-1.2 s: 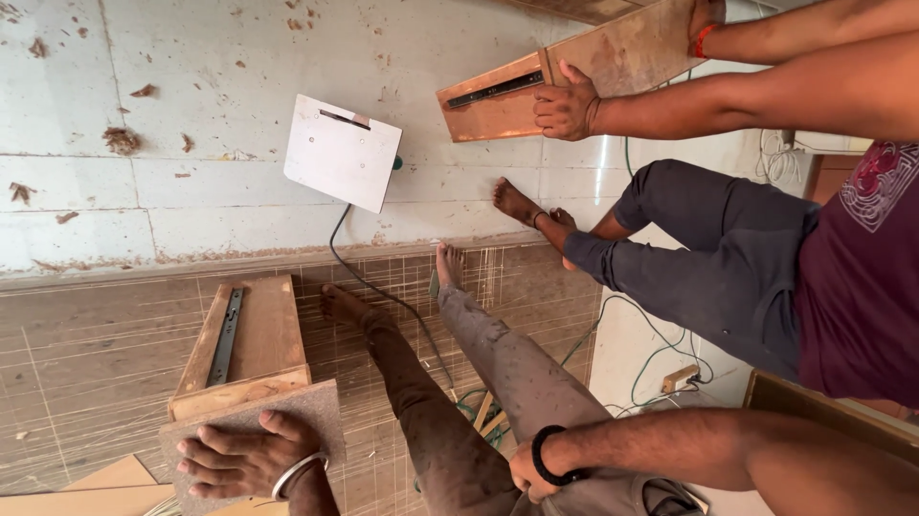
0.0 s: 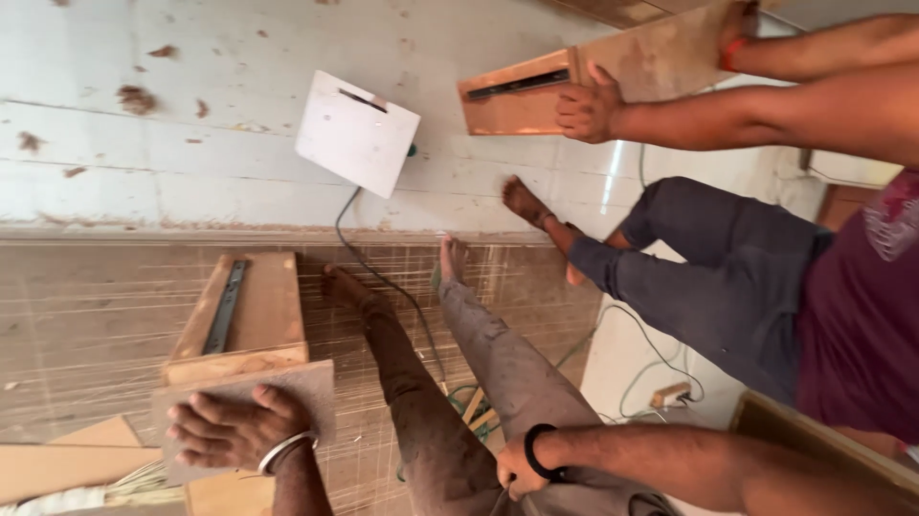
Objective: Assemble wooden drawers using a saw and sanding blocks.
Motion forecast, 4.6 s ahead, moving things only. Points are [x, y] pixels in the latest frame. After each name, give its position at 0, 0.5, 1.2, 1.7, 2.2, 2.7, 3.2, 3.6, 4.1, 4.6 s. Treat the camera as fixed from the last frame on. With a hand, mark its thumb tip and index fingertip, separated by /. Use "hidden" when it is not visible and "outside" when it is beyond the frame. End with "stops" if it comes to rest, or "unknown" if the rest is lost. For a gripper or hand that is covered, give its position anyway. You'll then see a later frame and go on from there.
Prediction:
left hand: [243, 388]/[177, 403] [249, 391]/[187, 413] [230, 393]/[165, 416] [244, 381]/[187, 402] [279, 380]/[224, 398] [272, 388]/[212, 412] [268, 378]/[215, 406] stops
right hand: [512, 497]/[511, 489] [454, 301]/[450, 329] [384, 355]/[389, 355] [294, 336]/[300, 332] [332, 349]/[338, 344] [322, 354]/[321, 332] [286, 354]/[286, 339] [289, 359]/[288, 345] stops

